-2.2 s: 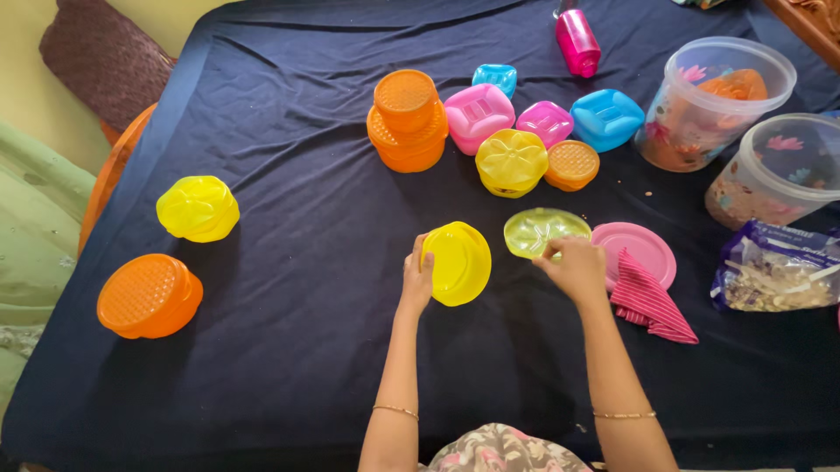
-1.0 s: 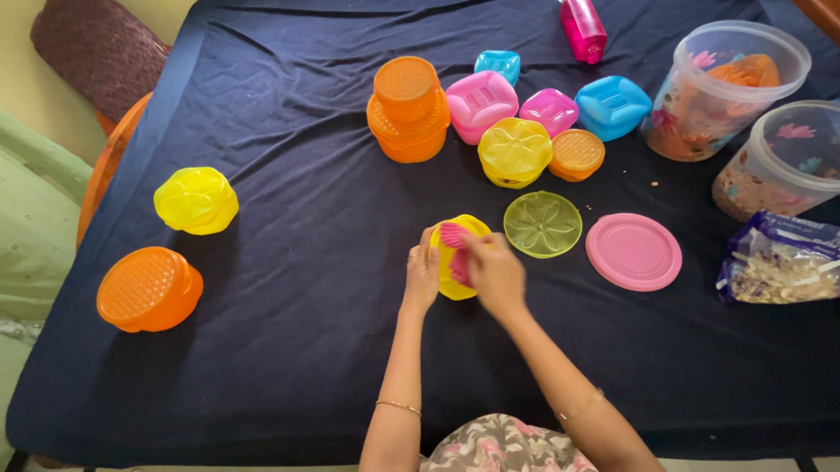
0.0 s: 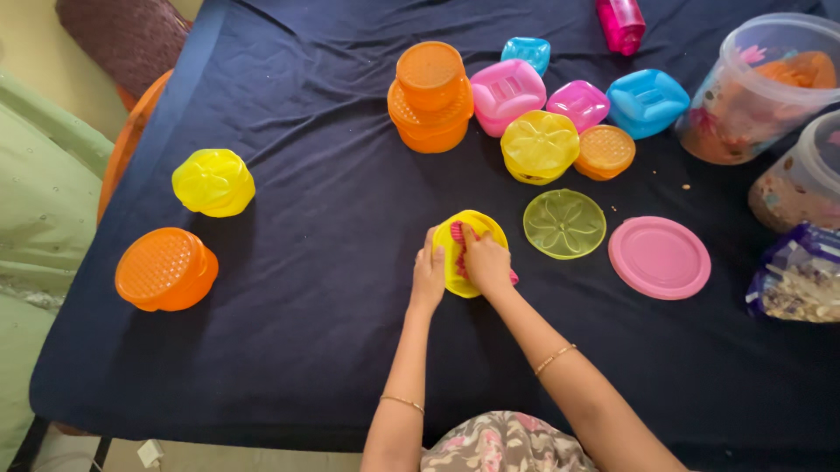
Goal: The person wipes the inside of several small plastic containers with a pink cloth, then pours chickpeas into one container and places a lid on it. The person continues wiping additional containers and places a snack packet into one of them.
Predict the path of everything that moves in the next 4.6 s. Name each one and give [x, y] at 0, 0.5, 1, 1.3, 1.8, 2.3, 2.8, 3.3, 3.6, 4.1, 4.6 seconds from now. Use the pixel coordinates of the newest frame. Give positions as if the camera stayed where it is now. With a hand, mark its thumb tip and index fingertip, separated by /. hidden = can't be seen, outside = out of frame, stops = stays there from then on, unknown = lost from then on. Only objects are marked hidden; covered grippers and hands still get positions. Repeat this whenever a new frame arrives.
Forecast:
yellow plastic bowl container: [470, 252] [473, 252] [477, 256] [473, 254] [475, 255] [480, 257] [518, 247] [612, 218] [645, 211] [593, 211] [559, 204]
pink striped cloth: [462, 249] [473, 283] [461, 266] [464, 250] [470, 265] [509, 264] [539, 226] [637, 183] [682, 180] [621, 186] [582, 179]
left hand: [440, 247]/[440, 229] [440, 242]/[436, 224] [449, 246]/[444, 225] [446, 246]/[438, 224] [448, 244]/[442, 224] [469, 254]/[456, 226] [516, 242]/[509, 208] [600, 204]/[588, 171] [591, 262]/[579, 240] [421, 390]/[423, 381] [335, 394]/[328, 387]
right hand: [469, 252]/[469, 227] [463, 273]/[475, 273] [453, 252]/[452, 239] [467, 255]/[469, 225] [468, 276]/[478, 277] [511, 266]/[514, 240] [536, 228]/[538, 206] [636, 179]/[635, 167] [690, 167]/[690, 157] [625, 180]/[627, 163] [588, 173]/[587, 153]

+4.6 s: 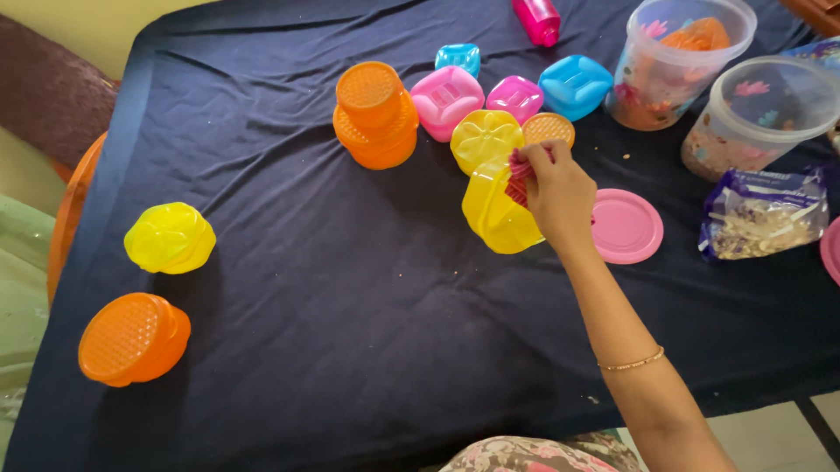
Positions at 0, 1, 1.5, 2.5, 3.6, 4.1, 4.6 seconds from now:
yellow plastic bowl container: [505, 206] [462, 250] [449, 238] [464, 246] [461, 244] [445, 220] [476, 229]
pink striped cloth: [520, 180] [470, 221] [487, 245] [507, 242] [501, 240] [482, 273] [518, 249]
left hand: [326, 438]/[317, 432] [464, 236]/[437, 202] [431, 243]/[404, 224] [464, 261]/[427, 220] [456, 248]/[420, 215] [463, 250]/[396, 234] [487, 284]/[478, 271]
right hand: [525, 173]/[521, 155] [476, 221]/[469, 200] [484, 226]/[500, 206] [507, 225]/[518, 206] [500, 224]/[510, 204] [478, 244]/[486, 232] [518, 226]/[532, 210]

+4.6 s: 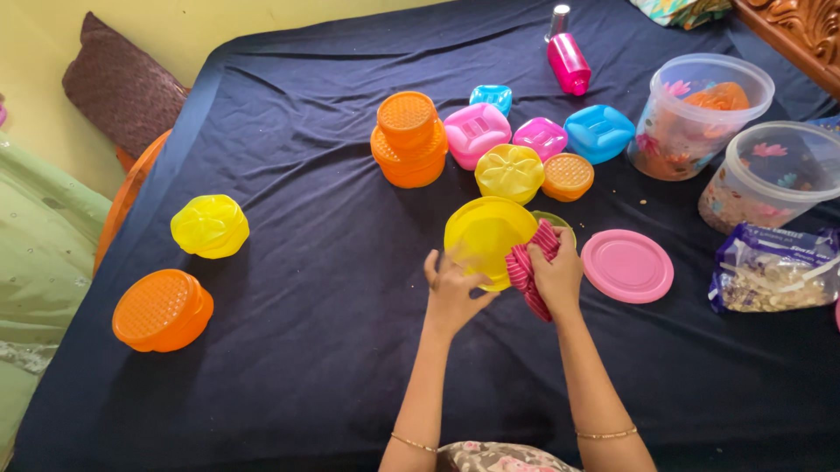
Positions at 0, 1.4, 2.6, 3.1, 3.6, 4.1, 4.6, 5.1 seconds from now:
yellow plastic bowl container: [491, 243] [469, 264] [457, 247] [463, 253] [455, 254] [474, 274] [470, 269] [477, 226]
pink striped cloth: [529, 266] [501, 263] [482, 248] [502, 245] [504, 245] [495, 235] [515, 266] [479, 261]
left hand: [496, 295]/[488, 282] [443, 255]/[438, 277] [423, 254]/[437, 246] [436, 250]/[443, 246] [465, 257]/[448, 248] [469, 270]/[460, 260] [424, 256]/[434, 262] [456, 254]/[445, 244]
right hand: [530, 244]/[546, 230] [505, 237]/[500, 227] [485, 246]/[495, 217] [494, 253]/[501, 234] [503, 247]/[506, 234] [498, 237]/[498, 225] [516, 241]/[502, 236] [473, 270]/[484, 247]

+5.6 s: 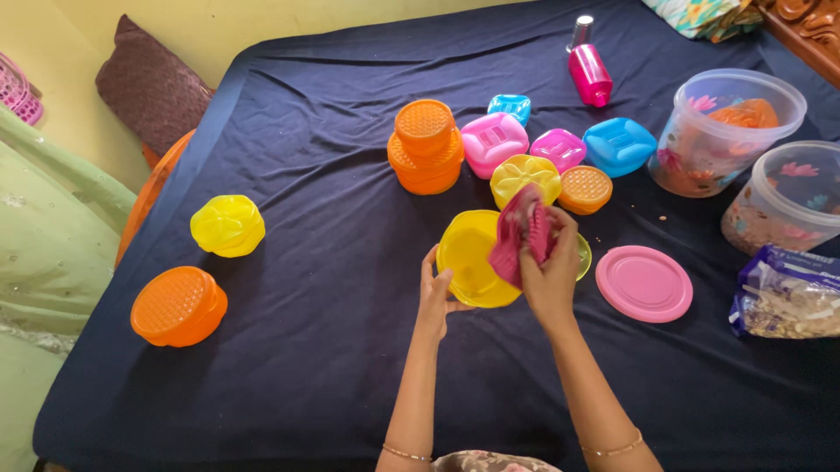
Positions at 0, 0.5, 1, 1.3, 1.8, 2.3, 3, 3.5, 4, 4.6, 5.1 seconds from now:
yellow plastic bowl container: [480, 258] [495, 267] [485, 269] [495, 262] [475, 268] [481, 264] [468, 248] [484, 272] [479, 271] [461, 276] [487, 238]
pink striped cloth: [521, 235] [481, 247] [482, 287] [478, 288] [520, 243] [528, 237] [481, 306] [465, 262] [471, 264] [457, 316] [465, 263]
left hand: [450, 268]/[440, 246] [466, 262]/[454, 242] [467, 266]/[444, 240] [454, 261]/[451, 241] [478, 272]/[440, 236] [480, 269]/[443, 230] [434, 255]/[422, 235] [446, 260]/[443, 241] [460, 267]/[435, 242] [440, 261]/[426, 236] [460, 280]/[440, 248]
right hand: [524, 248]/[535, 213] [480, 271]/[475, 243] [486, 300]/[490, 295] [467, 285]/[459, 277] [503, 263]/[511, 232] [519, 251]/[529, 228] [468, 307]/[464, 291] [467, 270]/[452, 246] [486, 278]/[486, 259] [462, 328]/[442, 305] [463, 293]/[453, 266]

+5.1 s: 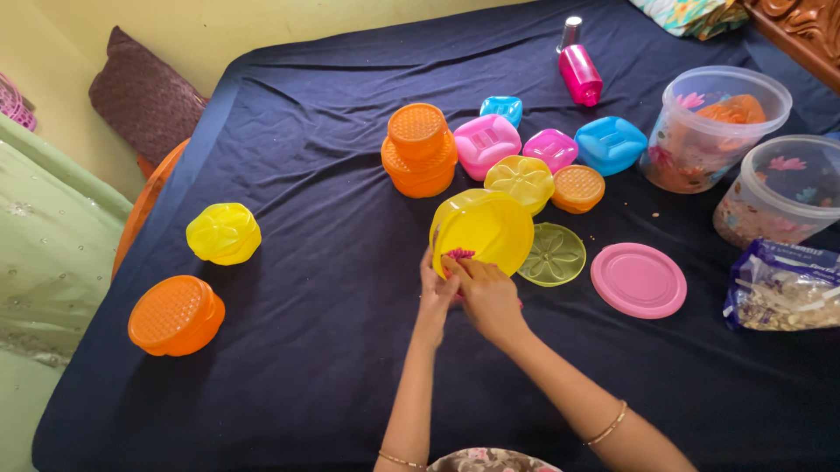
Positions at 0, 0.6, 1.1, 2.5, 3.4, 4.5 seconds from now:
yellow plastic bowl container: [482, 236] [449, 272] [455, 271] [468, 276] [483, 275] [484, 247]
pink striped cloth: [461, 261] [455, 292] [435, 302] [455, 294] [473, 312] [586, 311]
left hand: [456, 278]/[436, 247] [427, 269]/[423, 261] [430, 285]/[441, 281] [432, 278]/[439, 275] [453, 277]/[459, 280] [457, 277]/[458, 276]
right hand: [459, 291]/[449, 264] [453, 305]/[443, 291] [432, 318]/[425, 294] [460, 306]/[445, 289] [480, 311]/[472, 306] [729, 210]/[762, 163]

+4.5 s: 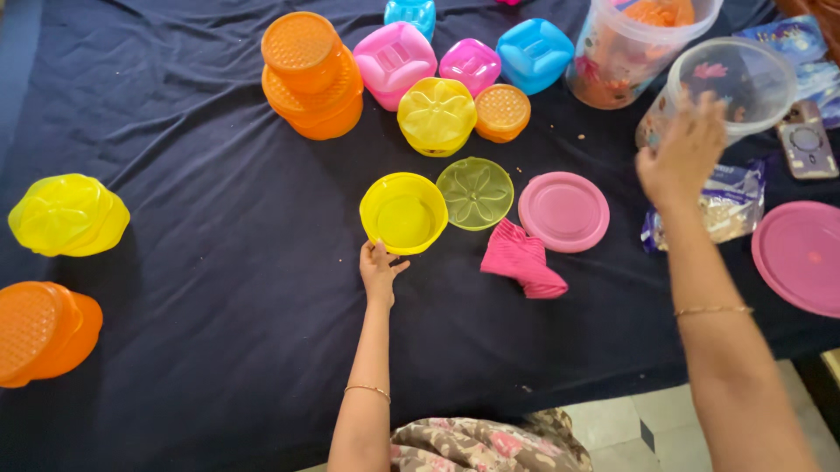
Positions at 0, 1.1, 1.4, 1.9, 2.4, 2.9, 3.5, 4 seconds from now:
clear floral plastic tub: [715, 98] [389, 178] [330, 205] [330, 193] [340, 183] [359, 170] [571, 106] [749, 97]
left hand: [380, 242]/[382, 238] [328, 255]/[365, 242] [283, 260]/[343, 223] [272, 238]/[311, 207] [276, 222]/[305, 193] [290, 218]/[306, 191] [389, 233]/[359, 218] [418, 248]/[375, 227]
right hand: [650, 149]/[686, 97] [430, 234]/[431, 225] [367, 250]/[368, 242] [375, 240]/[375, 230] [383, 239]/[381, 224] [407, 230]/[400, 215] [582, 161]/[577, 145] [724, 142]/[720, 129]

